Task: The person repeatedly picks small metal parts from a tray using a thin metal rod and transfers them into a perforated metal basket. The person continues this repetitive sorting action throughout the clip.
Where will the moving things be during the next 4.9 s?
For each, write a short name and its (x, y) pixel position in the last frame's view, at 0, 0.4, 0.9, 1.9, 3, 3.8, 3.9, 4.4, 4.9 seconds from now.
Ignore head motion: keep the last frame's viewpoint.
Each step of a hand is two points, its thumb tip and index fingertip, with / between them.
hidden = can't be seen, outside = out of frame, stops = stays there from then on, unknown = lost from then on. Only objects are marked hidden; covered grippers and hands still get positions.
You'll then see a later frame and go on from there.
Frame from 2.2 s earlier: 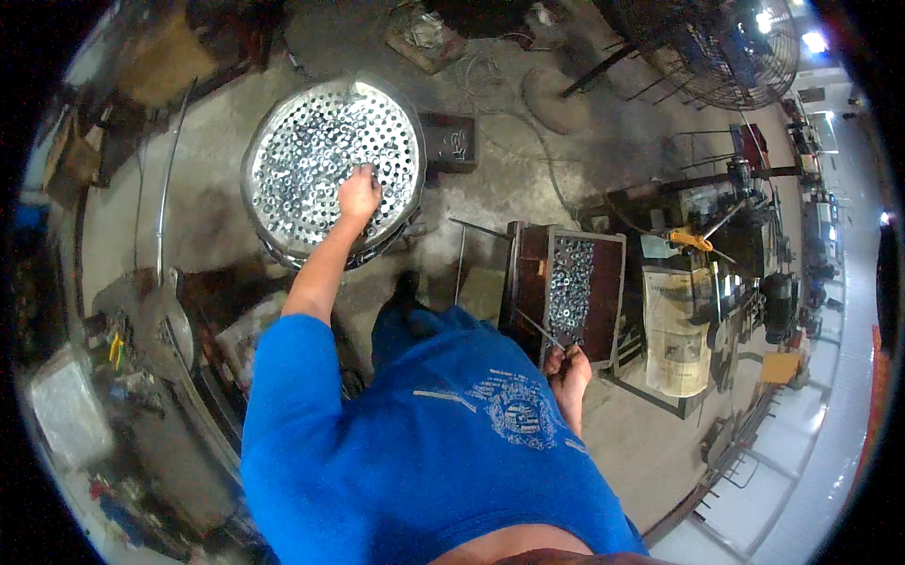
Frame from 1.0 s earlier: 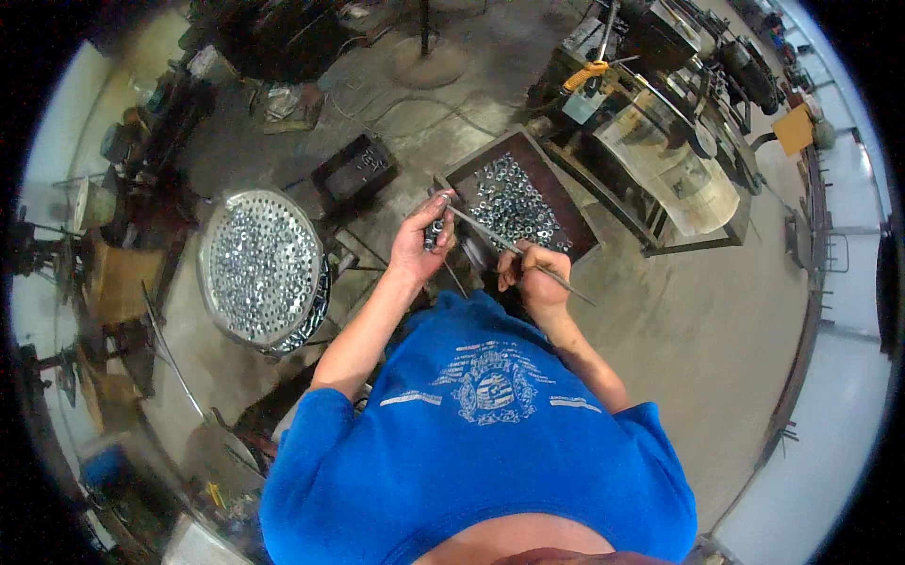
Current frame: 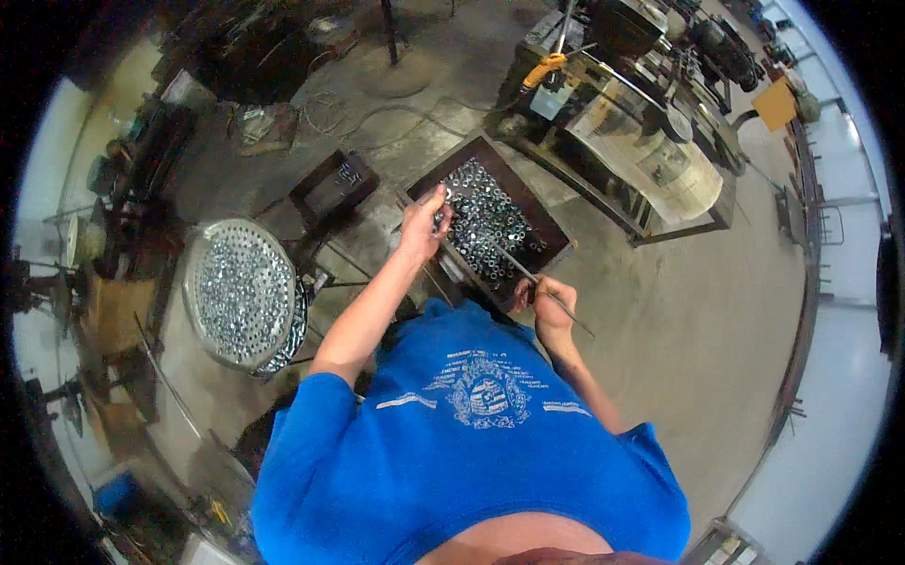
thin metal rod: (537, 282) (544, 286) (523, 275) (533, 273) (517, 248) (549, 272) (548, 272) (544, 275) (542, 267)
handful of shiny metal nuts: (438, 219) (455, 222) (452, 232) (467, 226) (488, 257) (465, 233) (464, 234) (469, 241) (470, 243)
left hand: (442, 190)/(449, 201) (456, 186)/(478, 205) (457, 200)/(474, 209) (470, 187)/(489, 208) (506, 228)/(515, 224) (483, 202)/(493, 206) (481, 200)/(492, 206) (481, 204)/(494, 216) (478, 203)/(495, 219)
right hand: (535, 289)/(535, 302) (536, 290)/(539, 303) (514, 286)/(524, 296) (527, 283)/(533, 295) (540, 259)/(539, 265) (551, 286)/(554, 297) (552, 285)/(554, 295) (547, 285)/(551, 296) (553, 278)/(553, 285)

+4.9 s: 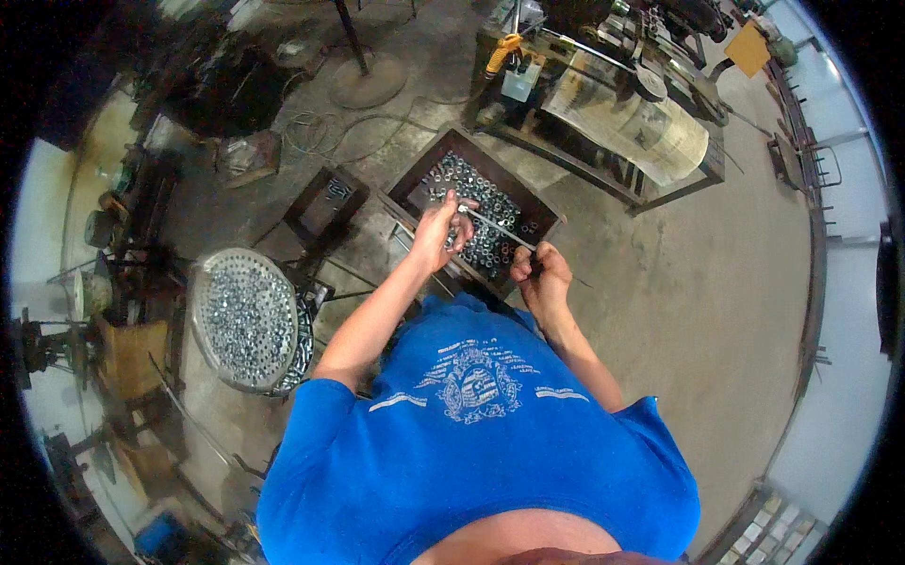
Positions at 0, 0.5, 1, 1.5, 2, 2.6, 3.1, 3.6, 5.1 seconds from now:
thin metal rod: (529, 247) (523, 240) (529, 255) (521, 260) (540, 253) (511, 262) (526, 265) (525, 269) (521, 249)
left hand: (455, 194)/(475, 207) (474, 199)/(484, 212) (455, 202)/(467, 199) (458, 208)/(467, 198) (466, 187)/(469, 184) (461, 197)/(465, 188) (462, 200)/(471, 189) (465, 207)/(478, 200) (317, 270)/(299, 257)
right hand: (542, 256)/(542, 263) (538, 243)/(534, 249) (535, 266)/(537, 275) (522, 267)/(524, 278) (551, 260)/(549, 267) (512, 272)/(516, 288) (518, 272)/(525, 283) (524, 280)/(532, 291) (545, 250)/(550, 264)

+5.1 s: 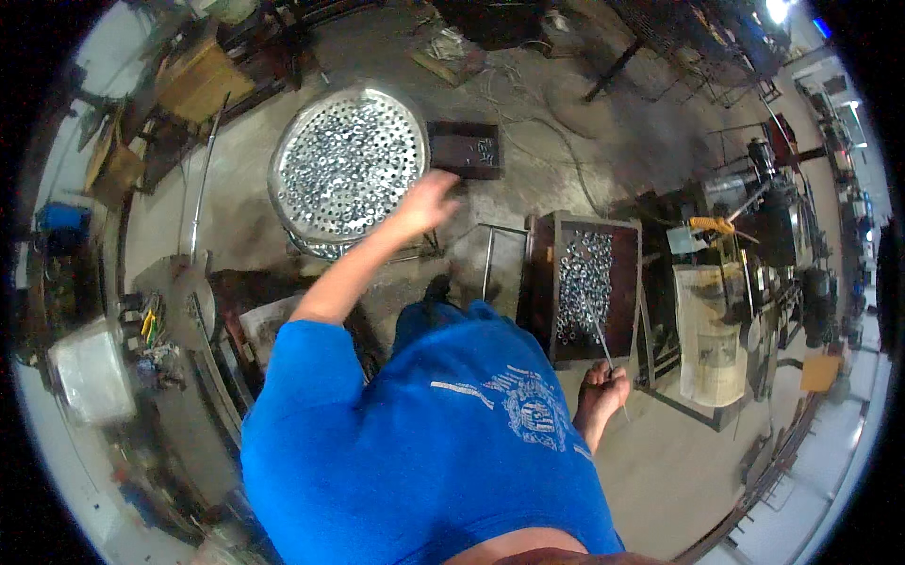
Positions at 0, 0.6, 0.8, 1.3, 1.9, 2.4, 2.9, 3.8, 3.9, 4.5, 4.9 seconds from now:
thin metal rod: (607, 356) (583, 325) (581, 321) (576, 328) (582, 339) (578, 301) (609, 320) (618, 362) (613, 364) (622, 366) (626, 357)
handful of shiny metal nuts: hidden hidden hidden (352, 176) (338, 182) (424, 179) (569, 255) (588, 274) (585, 273) (597, 303) (591, 327)
left hand: (457, 206)/(455, 180) (367, 183)/(350, 155) (363, 184)/(349, 158) (361, 176)/(355, 165) (333, 165)/(336, 165) (428, 154)/(436, 158) (588, 225)/(592, 235) (612, 249)/(609, 262) (609, 247)/(604, 270) (628, 273)/(623, 307) (625, 304)/(619, 325)
right hand: (620, 372)/(613, 384) (600, 332)/(596, 345) (599, 331)/(594, 337) (593, 337)/(590, 343) (598, 346)/(594, 351) (592, 314)/(589, 329) (597, 338)/(597, 351) (602, 367)/(603, 372) (600, 372)/(600, 376) (613, 368)/(610, 380) (626, 369)/(620, 371)

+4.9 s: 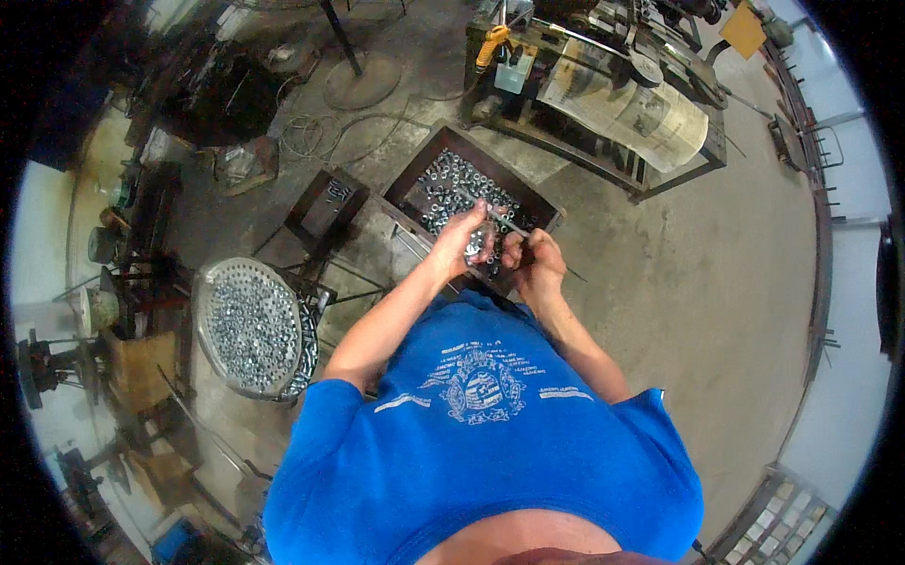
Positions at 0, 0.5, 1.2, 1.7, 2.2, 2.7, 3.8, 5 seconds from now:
thin metal rod: (525, 234) (536, 252) (529, 254) (504, 243) (530, 255) (526, 254) (535, 253) (523, 240)
handful of shiny metal nuts: (475, 244) (446, 232) (446, 247) (468, 262) (441, 226) (443, 238) (441, 223) (466, 237)
left hand: (476, 199)/(500, 214) (448, 203)/(465, 204) (457, 213)/(474, 214) (481, 230)/(485, 233) (448, 197)/(458, 196) (452, 201)/(472, 204) (442, 179)/(456, 202) (473, 196)/(484, 210)
right hand: (535, 243)/(533, 250) (537, 262)/(540, 274) (542, 255)/(545, 263) (521, 248)/(521, 255) (537, 266)/(538, 273) (540, 262)/(540, 269) (542, 256)/(540, 269) (538, 243)/(538, 254)

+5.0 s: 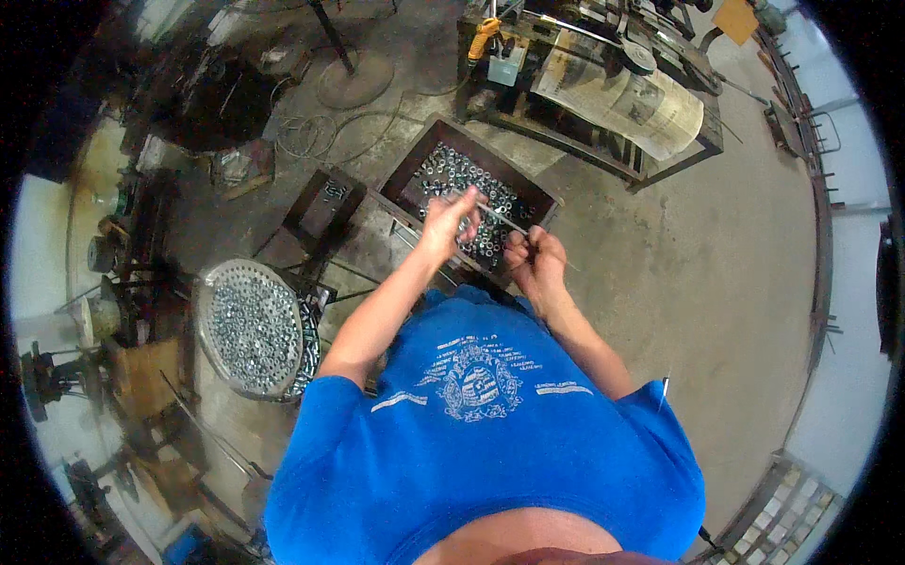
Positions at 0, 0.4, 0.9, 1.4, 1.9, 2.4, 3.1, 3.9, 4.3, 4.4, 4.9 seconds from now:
thin metal rod: (520, 230) (526, 247) (519, 244) (522, 237) (544, 239) (527, 260) (529, 251) (551, 245) (541, 243) (536, 242) (531, 246)
handful of shiny metal nuts: (462, 229) (442, 217) (448, 240) (450, 248) (449, 228) (450, 234) (459, 235) (443, 208) (451, 218) (451, 224) (460, 228)
left hand: (468, 187)/(480, 202) (445, 167)/(459, 184) (466, 192)/(475, 210) (469, 212)/(478, 219) (457, 194)/(469, 202) (457, 184)/(470, 199) (459, 195)/(484, 215) (451, 170)/(461, 185) (467, 186)/(477, 189) (471, 192)/(481, 193) (467, 199)/(483, 202)
right hand: (536, 232)/(536, 244) (538, 256)/(540, 268) (532, 248)/(536, 259) (538, 241)/(542, 248) (558, 242)/(559, 250) (524, 269)/(529, 281) (546, 250)/(546, 259) (573, 252)/(572, 263) (548, 253)/(552, 261) (553, 250)/(554, 261) (545, 248)/(548, 255)

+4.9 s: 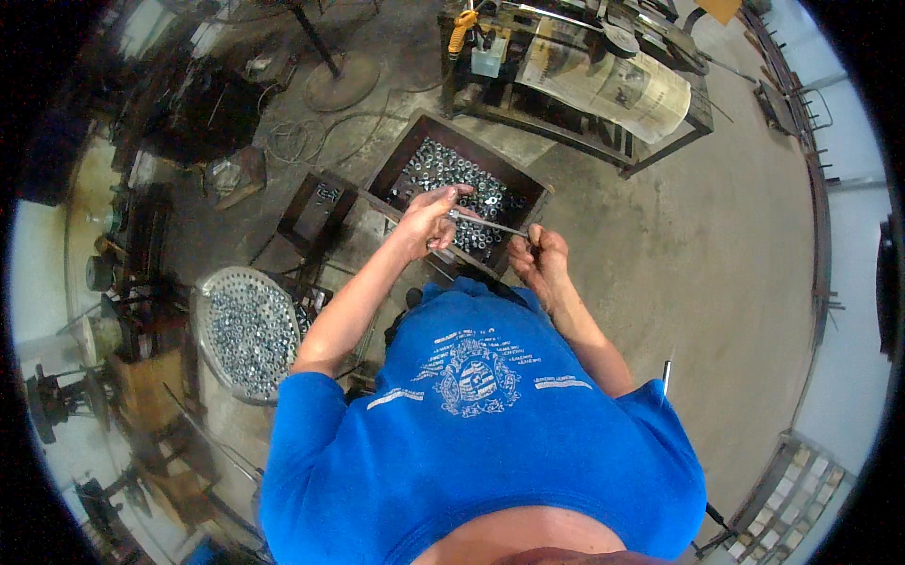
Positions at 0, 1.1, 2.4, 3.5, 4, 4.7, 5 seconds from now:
thin metal rod: (522, 234) (522, 236) (524, 233) (512, 239) (479, 225) (458, 251) (454, 253)
left hand: (454, 190)/(470, 193) (429, 156)/(455, 166) (459, 194)/(464, 178) (348, 244)/(340, 230) (247, 333)/(223, 338) (247, 320)/(224, 320) (246, 317)/(229, 319)
right hand: (536, 235)/(539, 242) (535, 247)/(536, 256) (537, 233)/(538, 243) (533, 234)/(534, 244) (484, 216)/(485, 225) (474, 242)/(477, 252) (465, 243)/(468, 251)

